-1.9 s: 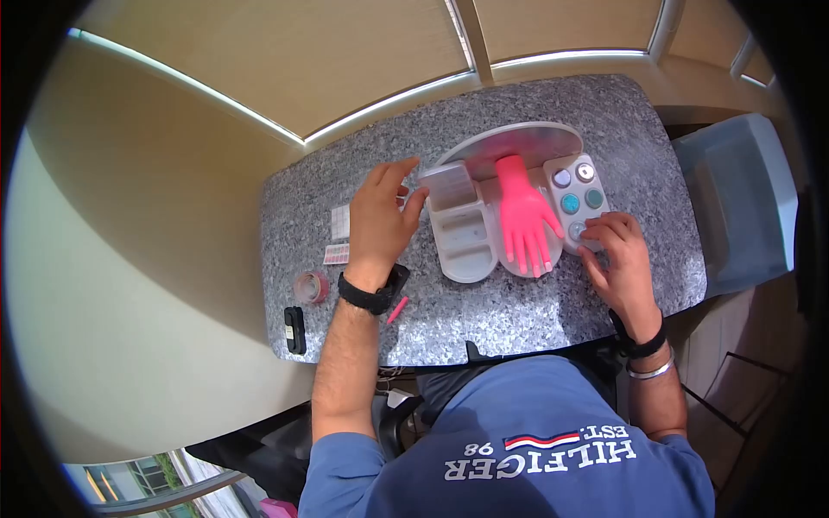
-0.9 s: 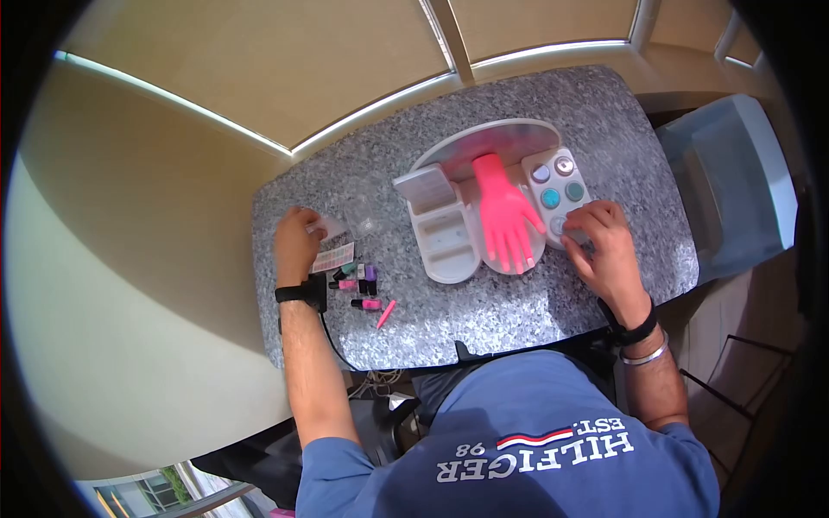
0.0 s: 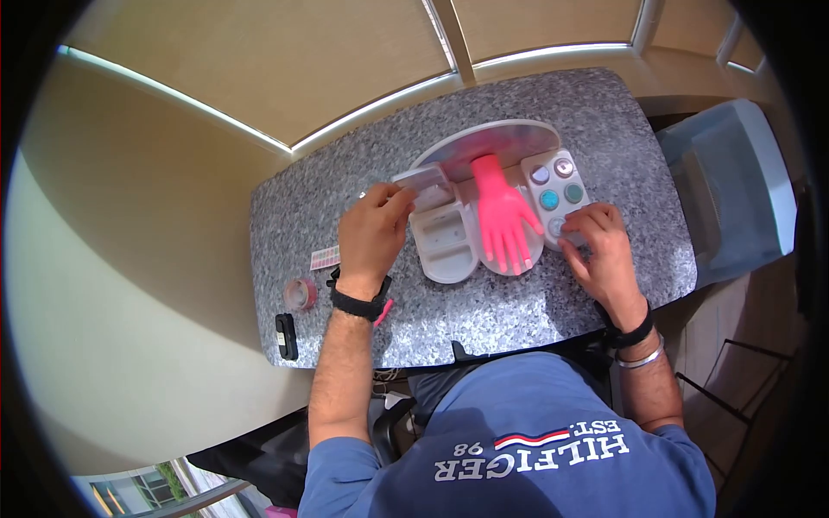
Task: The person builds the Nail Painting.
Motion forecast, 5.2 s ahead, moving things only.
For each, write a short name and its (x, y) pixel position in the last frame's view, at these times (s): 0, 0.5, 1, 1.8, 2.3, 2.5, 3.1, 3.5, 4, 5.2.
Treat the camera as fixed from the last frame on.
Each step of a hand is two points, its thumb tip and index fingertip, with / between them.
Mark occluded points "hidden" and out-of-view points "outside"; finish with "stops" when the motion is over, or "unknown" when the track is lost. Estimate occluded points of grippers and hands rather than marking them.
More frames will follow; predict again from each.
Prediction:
pink patterned nail sticker sheet: (326, 258) (326, 258) (331, 256) (339, 248) (338, 249) (337, 250) (338, 242) (352, 228) hidden (407, 182)
left hand: (409, 205)/(411, 194) (402, 211)/(406, 201) (311, 260)/(301, 253) (335, 256)/(326, 233) (326, 267)/(321, 239) (327, 270)/(318, 240) (337, 257)/(326, 237) (359, 241)/(345, 217) (326, 221)/(329, 210) (374, 190)/(375, 180)

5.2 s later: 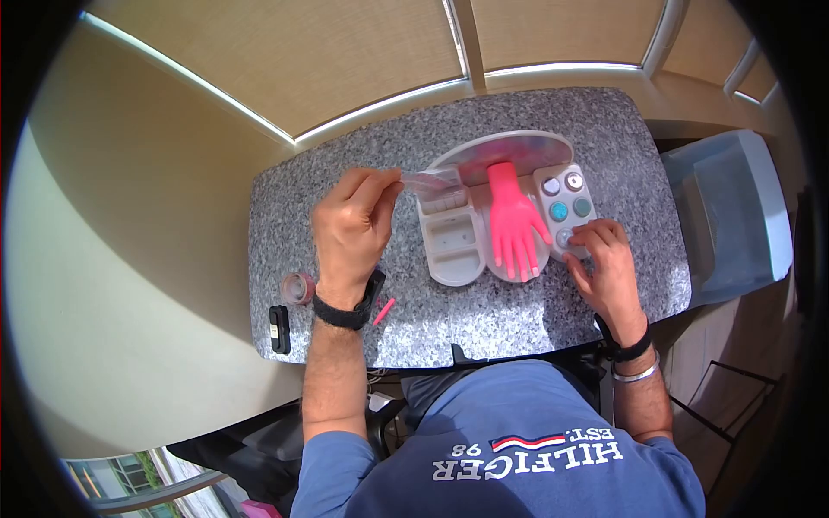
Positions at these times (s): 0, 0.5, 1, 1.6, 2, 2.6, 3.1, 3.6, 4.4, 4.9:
pink patterned nail sticker sheet: (426, 181) (444, 192) (443, 204) stops
roll of pink sticker strips: (298, 289) (298, 289) (298, 289) (298, 289) (294, 289) (299, 285) (291, 277) (394, 286) (480, 318) (481, 310)
left hand: (394, 186)/(396, 176) (421, 201)/(425, 192) (326, 245)/(319, 236) (292, 294)/(284, 290) (307, 293)/(291, 290) (315, 284)/(300, 288) (306, 271)/(299, 279) (362, 283)/(387, 291) (484, 308)/(487, 280) (479, 304)/(480, 281)
right hand: (572, 258)/(577, 239) (573, 258)/(577, 240) (572, 261)/(575, 240) (554, 278)/(554, 260) (546, 283)/(544, 267) (545, 288)/(543, 273) (543, 291)/(542, 277) (504, 303)/(504, 273) (485, 307)/(484, 283) (496, 299)/(495, 279)

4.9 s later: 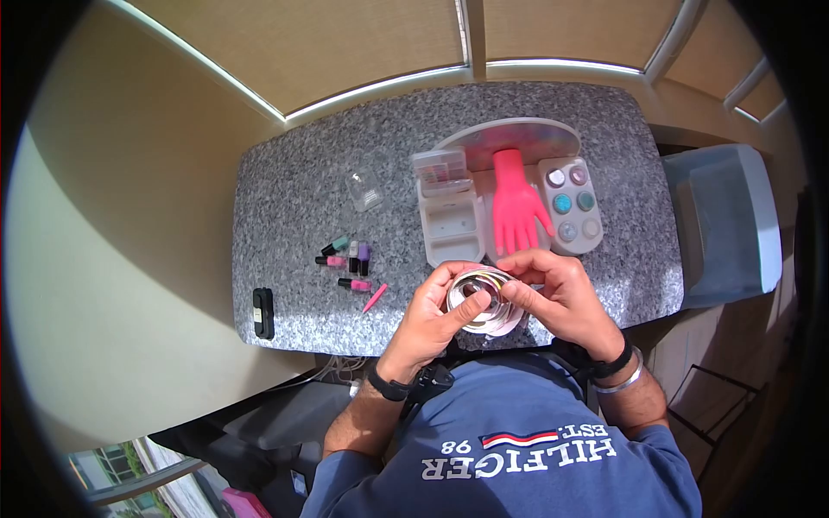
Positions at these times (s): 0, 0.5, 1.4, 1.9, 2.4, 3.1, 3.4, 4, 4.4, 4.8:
roll of pink sticker strips: (484, 300) (488, 298) (486, 300) (485, 296) (485, 289) (475, 286) (472, 282) (448, 273) stops
left hand: (483, 293)/(483, 269) (483, 294)/(483, 265) (491, 306)/(488, 269) (496, 306)/(486, 266) (488, 303)/(488, 269) (461, 285)/(476, 277) (443, 279)/(465, 283) (426, 266)/(430, 247) (438, 280)/(443, 262) (427, 279)/(443, 264)
right hand: (502, 290)/(499, 268) (504, 286)/(502, 267) (509, 290)/(490, 262) (497, 296)/(497, 259) (504, 275)/(500, 256) (515, 261)/(503, 246) (521, 257)/(510, 243) (519, 263)/(507, 251) (529, 249)/(520, 239) (541, 240)/(532, 227)

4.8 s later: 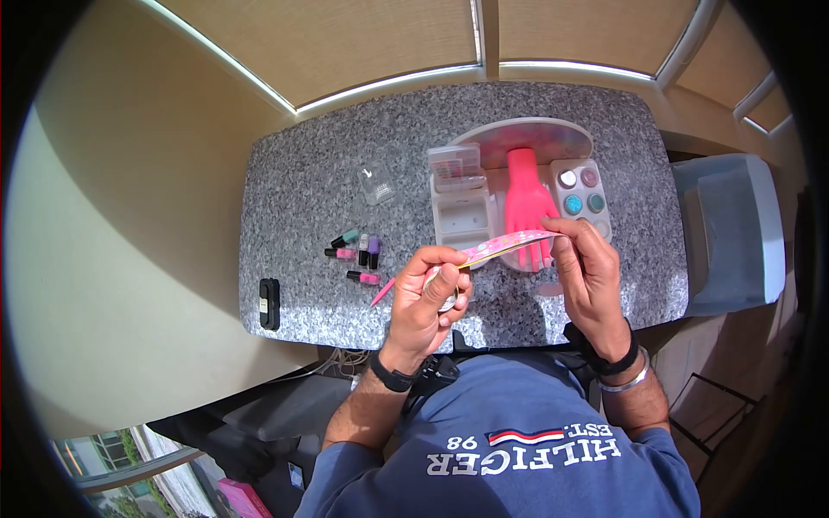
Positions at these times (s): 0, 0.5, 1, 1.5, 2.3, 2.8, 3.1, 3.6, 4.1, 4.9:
roll of pink sticker strips: (464, 264) (438, 268) (460, 284) (463, 275) (472, 277) (480, 279) (487, 280) (490, 273) (493, 285) (502, 298)
left hand: (440, 273)/(456, 259) (378, 275)/(427, 247) (458, 312)/(468, 256) (463, 300)/(473, 243) (433, 282)/(468, 237) (467, 287)/(480, 245) (482, 294)/(492, 238) (487, 294)/(491, 233) (498, 303)/(499, 243) (500, 301)/(505, 250)
right hand: (554, 238)/(545, 226) (509, 306)/(508, 272) (474, 311)/(467, 267) (475, 313)/(474, 274) (471, 310)/(476, 265) (484, 304)/(481, 265) (489, 300)/(490, 259) (494, 299)/(492, 249) (509, 274)/(498, 241) (501, 292)/(495, 251)

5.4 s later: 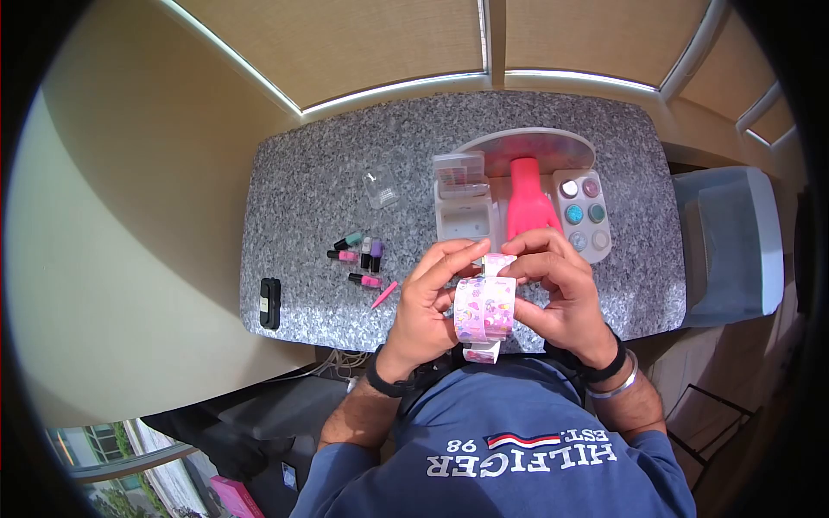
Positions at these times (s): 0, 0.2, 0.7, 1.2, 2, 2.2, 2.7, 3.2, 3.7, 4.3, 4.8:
roll of pink sticker strips: (486, 303) (491, 303) (485, 285) (491, 298) (487, 282) (486, 282) (483, 271) (491, 281) (487, 283) (468, 248) (464, 225)
left hand: (495, 316)/(488, 243) (493, 315)/(488, 243) (483, 290)/(475, 234) (490, 301)/(492, 259) (485, 302)/(480, 241) (485, 305)/(482, 247) (486, 293)/(474, 235) (490, 304)/(489, 252) (482, 300)/(485, 252) (474, 269)/(459, 224) (473, 235)/(462, 206)
right hand: (503, 299)/(502, 274) (508, 302)/(498, 287) (500, 295)/(497, 248) (498, 295)/(504, 245) (499, 306)/(486, 290) (499, 310)/(487, 283) (494, 296)/(495, 250) (497, 301)/(496, 256) (504, 313)/(491, 302) (521, 307)/(518, 293) (546, 290)/(553, 270)

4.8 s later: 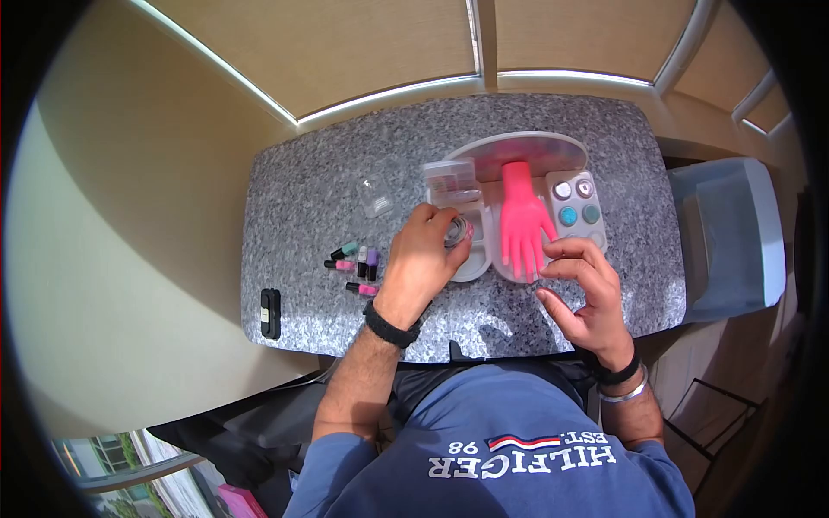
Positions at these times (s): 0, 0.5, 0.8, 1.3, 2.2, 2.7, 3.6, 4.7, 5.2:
left hand: (466, 242)/(454, 213) (468, 239)/(461, 203) (464, 243)/(459, 210) (447, 239)/(437, 217) (386, 214)/(397, 205) (383, 218)/(388, 211) (436, 235)/(437, 218) (399, 225)/(393, 195) (406, 227)/(387, 194)
right hand: (540, 294)/(545, 274) (521, 296)/(520, 270) (519, 296)/(519, 270) (518, 296)/(520, 268) (528, 302)/(528, 292) (525, 306)/(524, 296) (515, 313)/(514, 301) (515, 316)/(516, 306) (514, 322)/(515, 311)

